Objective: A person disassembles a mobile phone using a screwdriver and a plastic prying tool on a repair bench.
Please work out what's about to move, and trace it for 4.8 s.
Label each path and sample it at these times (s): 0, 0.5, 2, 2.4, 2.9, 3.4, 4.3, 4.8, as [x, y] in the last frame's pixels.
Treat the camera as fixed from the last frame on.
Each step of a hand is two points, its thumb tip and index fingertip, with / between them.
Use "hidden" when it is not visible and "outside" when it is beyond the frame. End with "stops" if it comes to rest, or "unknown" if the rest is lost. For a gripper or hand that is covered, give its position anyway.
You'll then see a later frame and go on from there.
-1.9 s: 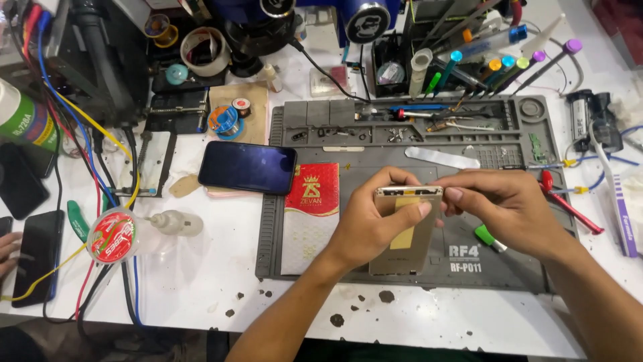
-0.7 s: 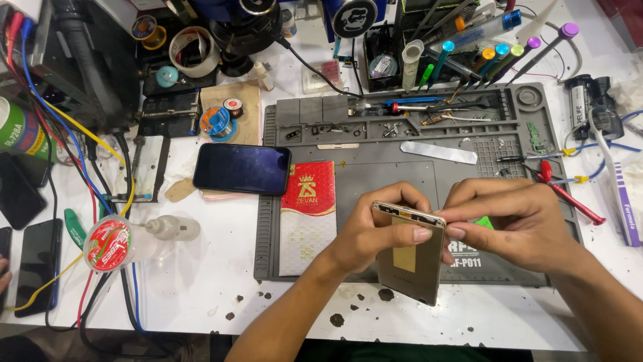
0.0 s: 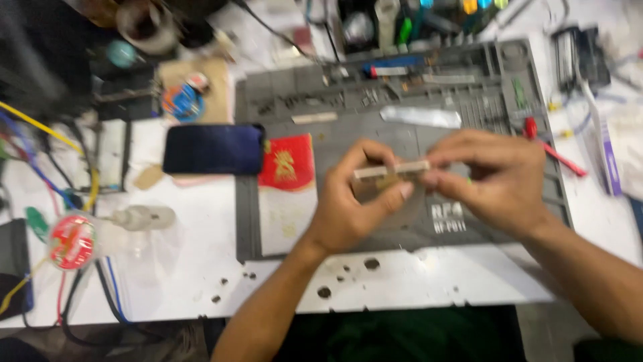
gold Oppo phone: [392, 186] [391, 202] [403, 200] [391, 198] [384, 195] [387, 199] [393, 180] [313, 189]
red-capped screwdriver: [399, 71] [399, 71] [399, 75] [491, 79] [467, 166] [461, 169] [467, 160] [510, 125]
left hand: [408, 186]/[395, 172] [397, 173]/[402, 139] [407, 174]/[412, 147] [402, 164]/[405, 142] [394, 157]/[400, 139] [409, 157]/[400, 148] [427, 202]/[408, 141] [333, 199]/[285, 160]
right hand: [424, 174]/[423, 165] [604, 24]/[616, 10] [396, 79]/[408, 69] [487, 81]/outside [474, 176]/[512, 171] [434, 174]/[476, 166] [464, 169]/[488, 134] [511, 134]/[507, 94]

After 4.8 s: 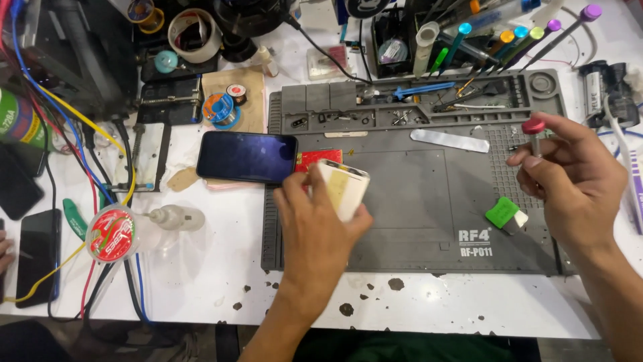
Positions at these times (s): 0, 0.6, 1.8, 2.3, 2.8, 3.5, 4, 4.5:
gold Oppo phone: [339, 195] [332, 210] [411, 199] [406, 196] [407, 196] [400, 193] [410, 200] [411, 196]
red-capped screwdriver: [535, 149] [543, 154] [488, 186] [485, 197] [490, 204] [472, 203] [477, 201] [487, 197]
red and white Zevan packet: [316, 164] [332, 205] [402, 200] stops
left hand: [357, 207]/[315, 165] [348, 233]/[303, 191] [414, 172]/[415, 172] [421, 230]/[409, 170] [427, 222]/[407, 174] [396, 227]/[404, 171] [417, 222]/[403, 182] [455, 219]/[453, 174]
right hand: [535, 158]/[533, 120] [542, 163]/[540, 127] [479, 199]/[507, 168] [462, 212]/[508, 186] [471, 220]/[513, 200] [462, 223]/[491, 197] [462, 218]/[492, 189] [483, 206]/[505, 189]

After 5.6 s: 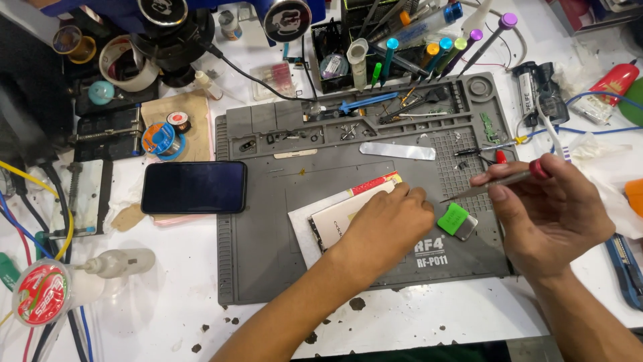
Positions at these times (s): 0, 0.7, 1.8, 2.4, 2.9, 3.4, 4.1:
gold Oppo phone: [354, 216] [363, 214] [362, 222] [362, 222] [362, 222] [367, 216] [365, 215]
red-capped screwdriver: [495, 184] [444, 198] [475, 171] [412, 159] [406, 163] [407, 162] [399, 165]
left hand: [393, 219]/[411, 223] [395, 213]/[408, 208] [395, 189]/[387, 185] [336, 162]/[337, 162] [319, 151]/[335, 143] [384, 241]/[365, 192] [381, 239]/[362, 192]
right hand: [497, 188]/[545, 159] [448, 204]/[469, 175] [480, 170]/[520, 144] [415, 164]/[427, 135] [393, 169]/[416, 144] [400, 166]/[416, 135] [397, 165]/[400, 140]

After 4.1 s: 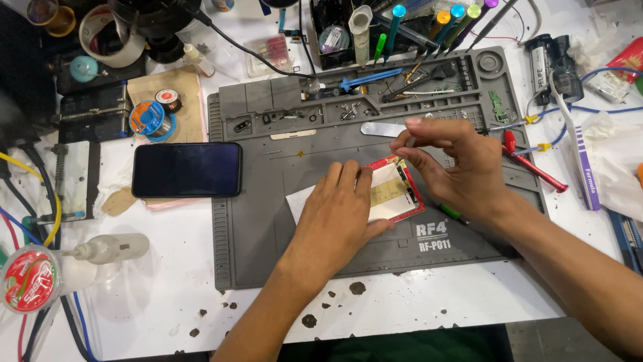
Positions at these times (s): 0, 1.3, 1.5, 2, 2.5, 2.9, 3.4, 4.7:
gold Oppo phone: [367, 198] [368, 209] [364, 207] [365, 203] [365, 204] [365, 204] [365, 204] [351, 212]
red-capped screwdriver: [405, 144] [414, 136] [414, 136] [407, 141] [438, 124] [453, 114] [296, 187] [281, 191]
left hand: [384, 223]/[364, 174] [419, 161]/[413, 141] [410, 152]/[412, 156] [372, 161]/[385, 160] [390, 158]/[385, 163] [327, 143]/[328, 150] [284, 204]/[292, 187] [305, 203]/[303, 186]
right hand: [403, 144]/[407, 117] [413, 137]/[409, 123] [410, 143]/[418, 116] [406, 143]/[420, 112] [438, 120]/[472, 91] [452, 113]/[489, 79] [305, 189]/[305, 168] [287, 198]/[277, 175]

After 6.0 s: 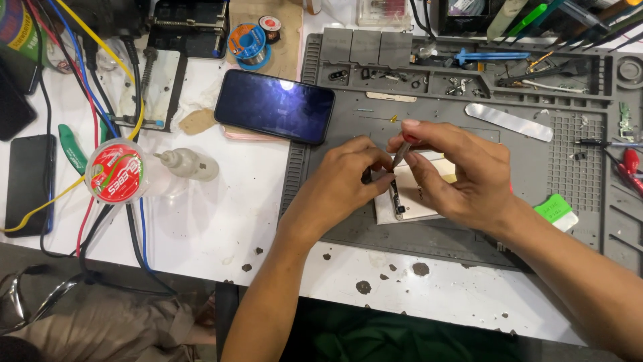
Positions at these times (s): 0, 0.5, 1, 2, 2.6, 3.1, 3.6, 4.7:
gold Oppo phone: [434, 187] [446, 189] [446, 189] [446, 189] [446, 189] [446, 189] [453, 188] [465, 183]
red-capped screwdriver: [402, 152] [445, 154] [418, 169] [415, 177] [407, 170] [416, 172] [417, 175] [417, 220]
left hand: [391, 177]/[391, 173] [389, 179]/[389, 178] [370, 152]/[374, 145] [418, 186]/[423, 168] [438, 163]/[407, 163] [390, 187]/[393, 160] [395, 194]/[390, 191] [402, 183]/[395, 184]
right hand: [408, 155]/[409, 125] [439, 164]/[472, 120] [414, 178]/[436, 147] [410, 196]/[418, 167] [402, 189]/[411, 155] [420, 184]/[426, 154] [413, 187]/[424, 153] [412, 232]/[415, 222]

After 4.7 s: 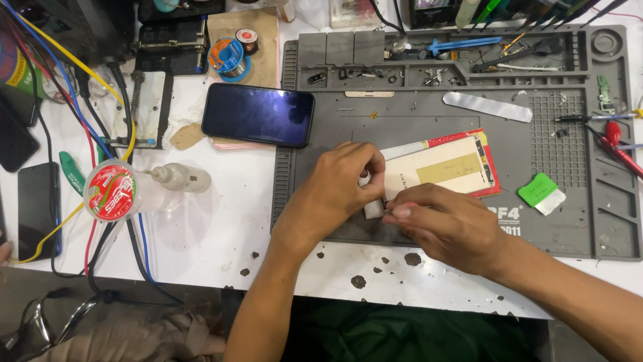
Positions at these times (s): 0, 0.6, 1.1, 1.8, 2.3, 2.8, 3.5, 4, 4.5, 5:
gold Oppo phone: [435, 173] [435, 173] [439, 166] [439, 162] [441, 165] [442, 173] [442, 173] [444, 173] [452, 172] [457, 155]
red-capped screwdriver: [396, 209] [425, 204] [437, 220] [406, 191] [420, 195] [463, 207] [591, 157] [626, 131] [626, 131] hidden
green prying tool: [542, 193] [542, 193] [542, 193] [542, 193] [542, 193] [542, 193] [542, 193] [551, 199] [537, 135] [586, 139]
left hand: [383, 175]/[376, 177] [407, 100]/[415, 98] [387, 203]/[389, 149] [393, 212]/[397, 200] [405, 206]/[384, 200] [394, 217]/[383, 211] [386, 162]/[388, 168] [447, 210]/[435, 148] [440, 208]/[433, 151] [473, 196]/[423, 135]
right hand: [395, 221]/[392, 211] [400, 218]/[398, 214] [418, 214]/[402, 224] [387, 216]/[381, 198] [390, 213]/[385, 204] [412, 222]/[402, 219] [566, 160]/[568, 129] [542, 216]/[551, 191] [516, 141]/[515, 131] [543, 155]/[561, 111]

